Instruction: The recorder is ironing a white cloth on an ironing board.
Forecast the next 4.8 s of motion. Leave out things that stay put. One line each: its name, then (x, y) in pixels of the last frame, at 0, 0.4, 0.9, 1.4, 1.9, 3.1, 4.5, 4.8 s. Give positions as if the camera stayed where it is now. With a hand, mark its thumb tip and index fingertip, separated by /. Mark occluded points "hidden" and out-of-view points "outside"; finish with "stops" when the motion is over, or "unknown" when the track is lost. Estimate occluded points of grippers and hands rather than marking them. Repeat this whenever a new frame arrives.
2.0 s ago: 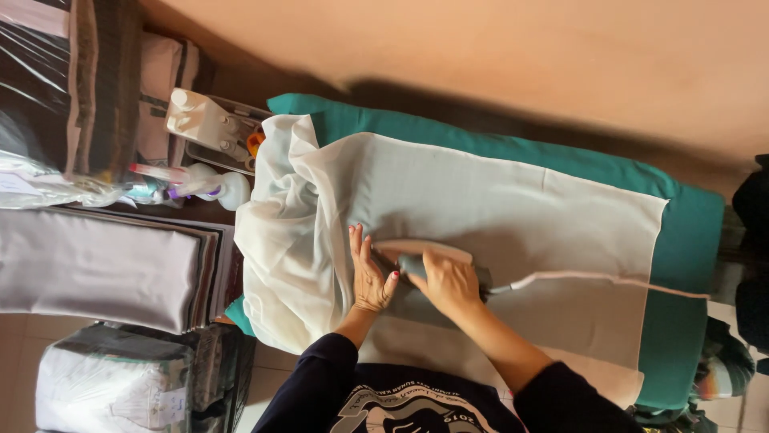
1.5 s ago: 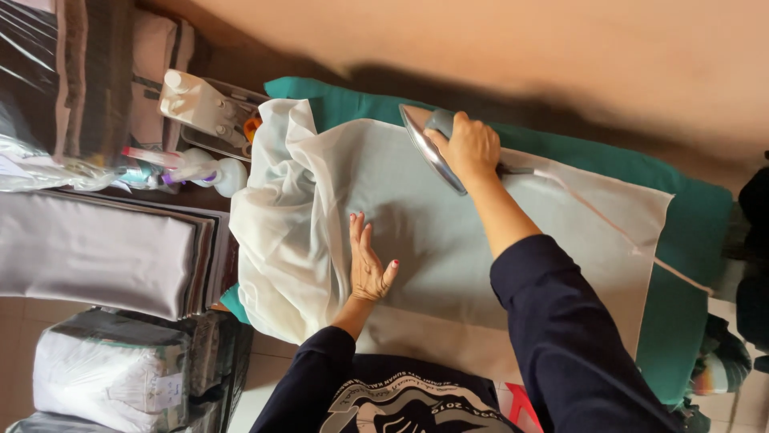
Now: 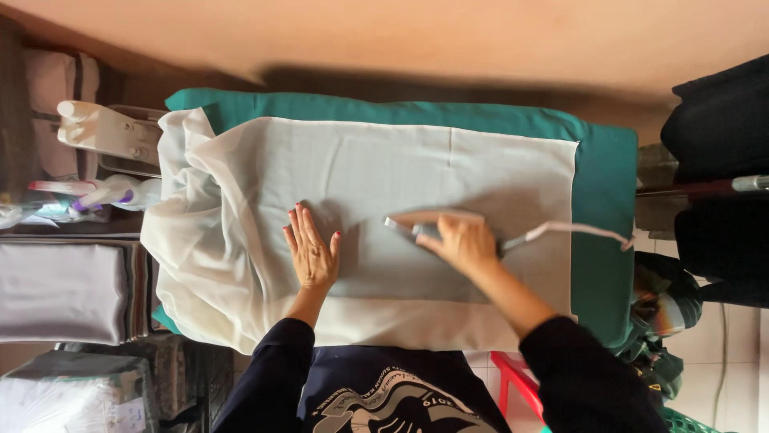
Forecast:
grey electric iron: (442, 232) (430, 221) (495, 241) (456, 151) (459, 220) (460, 200) (515, 215) (528, 278)
left hand: (337, 232)/(301, 209) (342, 230)/(311, 207) (397, 231)/(371, 201) (396, 230)/(372, 200) (391, 227)/(364, 201) (388, 226)/(362, 200) (443, 243)/(420, 213) (442, 244)/(419, 215)
right hand: (419, 242)/(444, 229) (404, 231)/(428, 217) (480, 237)/(505, 233) (434, 154)/(463, 139) (435, 227)/(459, 217) (440, 211)/(464, 200) (495, 225)/(515, 209) (503, 294)/(524, 281)

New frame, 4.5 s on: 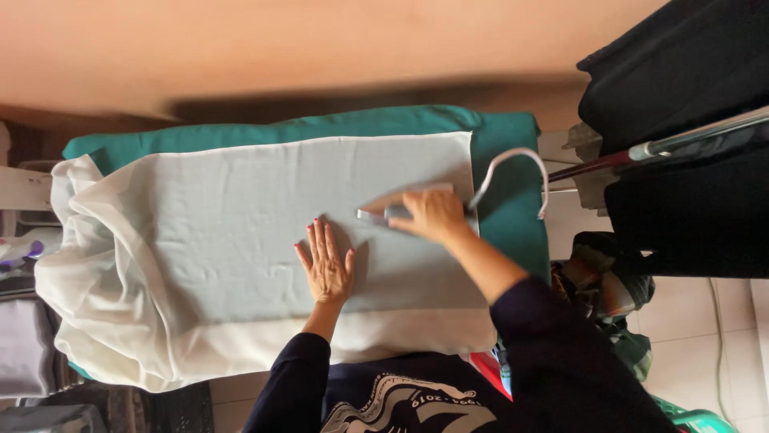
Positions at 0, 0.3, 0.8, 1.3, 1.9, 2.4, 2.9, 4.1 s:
grey electric iron: (411, 210) (436, 273) (457, 151) (423, 275) (370, 195) (332, 238) (301, 220) (233, 287)
left hand: (352, 250)/(323, 225) (351, 251)/(322, 226) (351, 253)/(321, 230) (337, 257)/(314, 235) (290, 298)/(258, 281) (262, 310)/(229, 292) (244, 317)/(215, 298) (201, 334)/(188, 323)
right hand: (391, 224)/(411, 205) (411, 293)/(434, 276) (434, 149)/(463, 138) (405, 301)/(421, 275) (350, 199)/(373, 185) (313, 257)/(333, 234) (278, 233)/(295, 210) (218, 311)/(232, 281)

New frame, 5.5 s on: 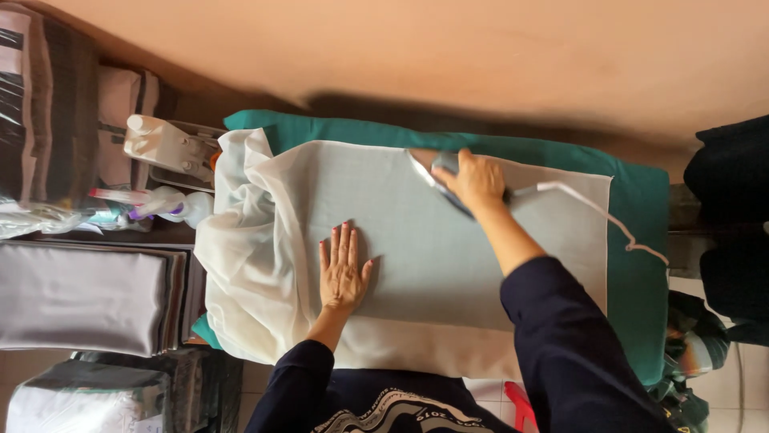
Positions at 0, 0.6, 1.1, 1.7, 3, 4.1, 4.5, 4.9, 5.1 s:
grey electric iron: (454, 179) (460, 290) (520, 173) (529, 296) (624, 207) (630, 167) stops
white sheer cloth: (402, 253) (402, 253) (402, 253) (402, 253) (413, 266) (432, 354) (376, 387) (322, 348) (320, 341)
left hand: (371, 261)/(351, 229) (372, 257)/(353, 225) (378, 259)/(356, 226) (373, 191)/(360, 180) (433, 219)/(440, 212) outside outside outside outside
right hand: (433, 171)/(463, 164) (448, 297)/(470, 282) (523, 165)/(551, 161) (529, 303)/(551, 292) (676, 192)/(683, 203) (634, 217)/(662, 218) (404, 266)/(375, 247) (292, 287)/(250, 305) (291, 292)/(277, 296)

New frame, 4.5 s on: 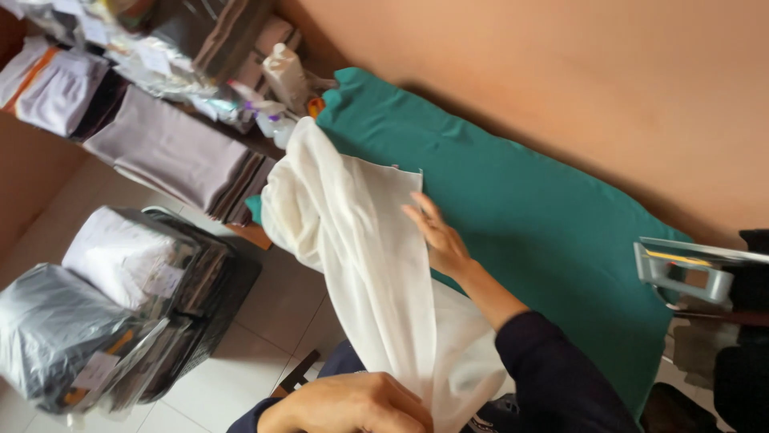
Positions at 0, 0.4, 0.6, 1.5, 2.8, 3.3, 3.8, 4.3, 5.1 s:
white sheer cloth: (367, 271) (319, 269) (317, 270) (678, 396) (547, 215) (455, 234) (480, 245) (465, 233) (562, 112)
left hand: outside outside outside (482, 363)/(504, 306) (345, 193)/(339, 199) (350, 311)/(362, 282) (376, 221)/(394, 229) (254, 145)/(269, 148) outside
right hand: (422, 241)/(406, 206) (317, 227)/(278, 224) (313, 237)/(299, 234) outside (698, 375)/(702, 372) outside outside outside outside

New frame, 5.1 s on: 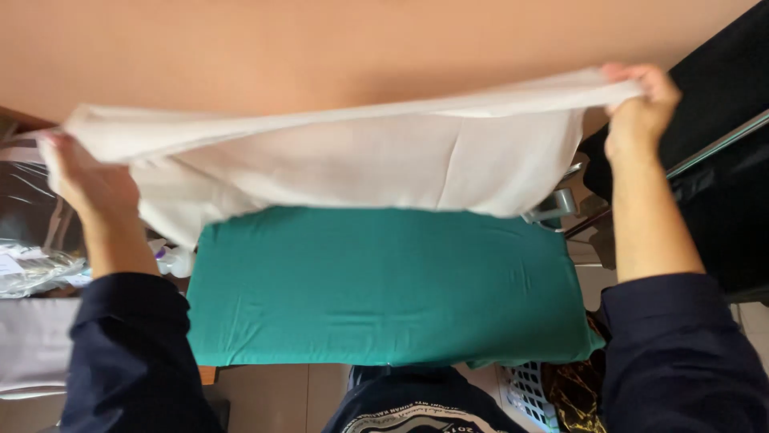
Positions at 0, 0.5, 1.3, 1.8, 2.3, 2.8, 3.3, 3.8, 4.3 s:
white sheer cloth: (348, 156) (363, 171) (362, 268) (352, 215) (347, 181) (358, 211) (358, 219) (356, 239) (346, 253)
right hand: (616, 98)/(616, 80) (758, 179)/(739, 184) (612, 341)/(609, 337) (580, 197)/(574, 191) (615, 143)/(615, 144) (567, 251)/(561, 240) (546, 263)/(545, 262) (544, 307)/(548, 297) (559, 270)/(575, 255)

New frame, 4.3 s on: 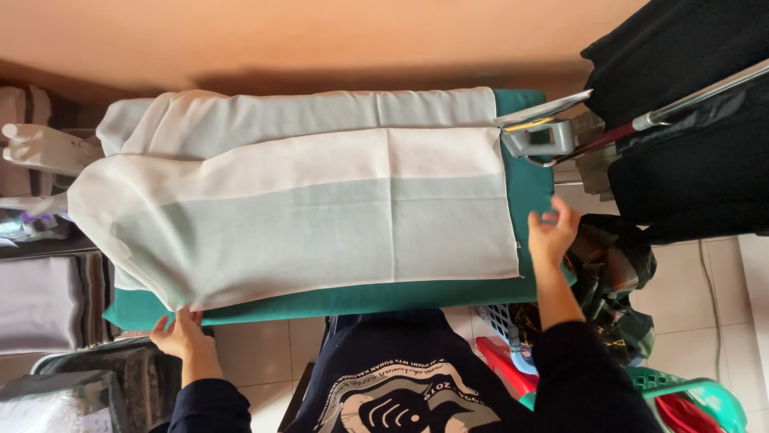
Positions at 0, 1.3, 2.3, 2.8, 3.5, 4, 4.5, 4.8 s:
grey electric iron: (541, 130) (572, 136) (369, 235) (349, 254) (372, 263) (456, 210) (508, 240) (490, 229)
left hand: (187, 305)/(168, 314) (436, 240)/(432, 209) (321, 291)/(307, 270) (316, 289)/(302, 271) (315, 267)/(299, 251) (380, 236)/(365, 212) (419, 240)/(413, 208) (411, 239)/(406, 209)
right hand: (533, 214)/(552, 198) (490, 206)/(512, 196) (387, 288)/(403, 269) (363, 288)/(375, 265) (363, 289)/(379, 271) (410, 231)/(427, 216) (459, 283)/(474, 266) (458, 264)/(479, 258)

